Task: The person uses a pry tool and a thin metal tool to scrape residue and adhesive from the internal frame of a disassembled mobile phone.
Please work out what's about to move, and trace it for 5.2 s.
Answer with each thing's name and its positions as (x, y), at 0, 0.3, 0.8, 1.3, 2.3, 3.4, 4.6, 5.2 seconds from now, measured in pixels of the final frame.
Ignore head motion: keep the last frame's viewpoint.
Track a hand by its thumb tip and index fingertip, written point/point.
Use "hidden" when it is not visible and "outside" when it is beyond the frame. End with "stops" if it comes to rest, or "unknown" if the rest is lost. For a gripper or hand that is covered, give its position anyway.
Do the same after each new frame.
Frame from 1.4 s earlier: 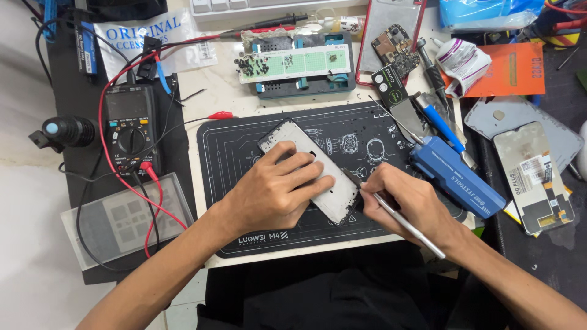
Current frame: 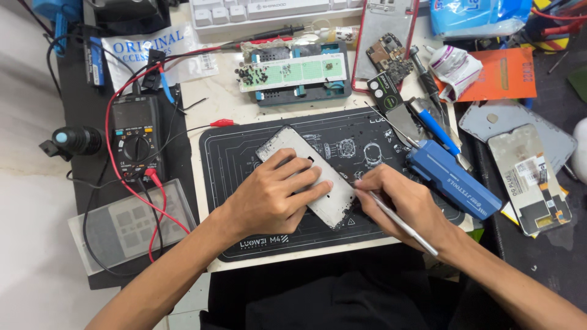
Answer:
grey phone frame with black edges: (306, 177) (307, 176) (307, 175) (305, 175) (307, 175) (311, 177) (329, 180) (325, 181)
silver metal scalpel: (390, 214) (391, 216) (388, 215) (388, 215) (385, 204) (361, 196) (414, 195) (396, 214)
left hand: (303, 197)/(329, 184) (305, 198)/(327, 184) (308, 193)/(327, 184) (308, 192)/(328, 184) (310, 193)/(329, 182) (315, 196)/(329, 186) (319, 202)/(324, 171) (317, 209)/(320, 173)
right hand: (358, 196)/(362, 185) (361, 199)/(366, 187) (359, 203)/(363, 189) (358, 201)/(359, 188) (352, 189)/(351, 178) (341, 175)/(346, 162) (375, 166)/(373, 156) (363, 201)/(369, 190)

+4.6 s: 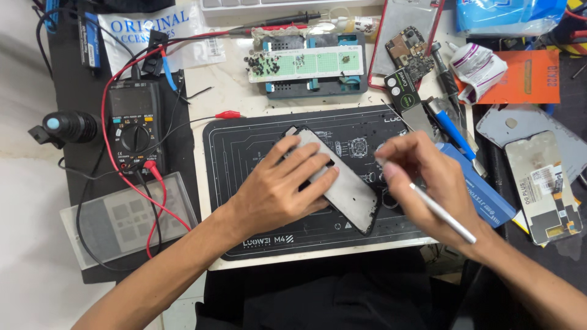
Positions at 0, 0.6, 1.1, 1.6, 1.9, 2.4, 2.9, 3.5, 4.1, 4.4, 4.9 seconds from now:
silver metal scalpel: (428, 201) (405, 219) (402, 219) (402, 219) (400, 220) (397, 216) (394, 214) (397, 216) (389, 210) stops
right hand: (389, 169)/(386, 158) (371, 203)/(379, 192) (369, 208)/(382, 196) (369, 208)/(379, 198) (367, 209)/(380, 196) (368, 203)/(377, 192) (366, 205)/(373, 194) (366, 205)/(374, 193) (363, 201)/(369, 189) stops

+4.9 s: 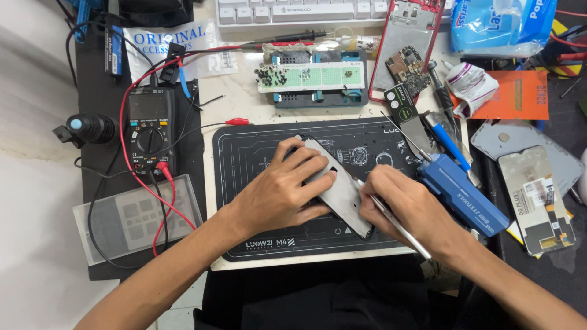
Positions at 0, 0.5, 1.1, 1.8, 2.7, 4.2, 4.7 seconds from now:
silver metal scalpel: (390, 216) (400, 218) (391, 219) (388, 216) (402, 208) (401, 227) (401, 227)
right hand: (362, 206)/(371, 194) (369, 203)/(377, 194) (362, 205)/(374, 194) (362, 204)/(370, 196) (376, 197)/(386, 182) (375, 211)/(382, 202) (373, 212)/(380, 201)

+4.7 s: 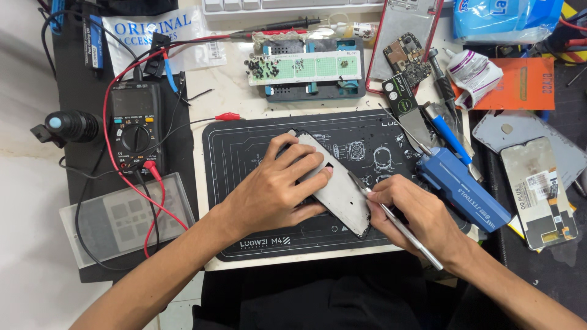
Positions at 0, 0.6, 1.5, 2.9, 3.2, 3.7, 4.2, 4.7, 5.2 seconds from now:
silver metal scalpel: (398, 224) (390, 214) (397, 223) (386, 214) (383, 211) (386, 215) (394, 207) (407, 211) (402, 212)
right hand: (369, 209)/(376, 197) (362, 203)/(366, 187) (366, 205)/(371, 195) (360, 205)/(366, 191) (359, 201)/(362, 188) (357, 201)/(361, 188) (363, 191)/(368, 181) (368, 195)/(377, 186) (367, 199)/(369, 186)

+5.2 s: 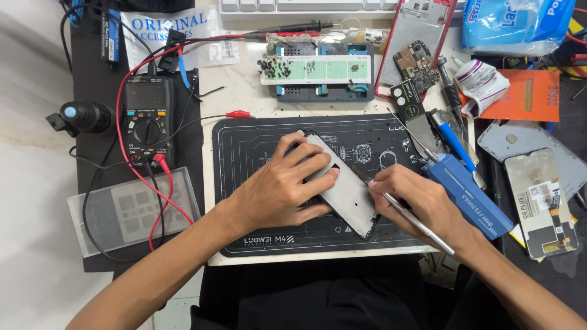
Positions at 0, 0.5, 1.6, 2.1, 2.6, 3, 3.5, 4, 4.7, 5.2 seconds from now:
silver metal scalpel: (406, 214) (404, 212) (406, 222) (404, 221) (407, 223) (398, 216) (395, 217) (403, 222) (402, 220) (402, 217)

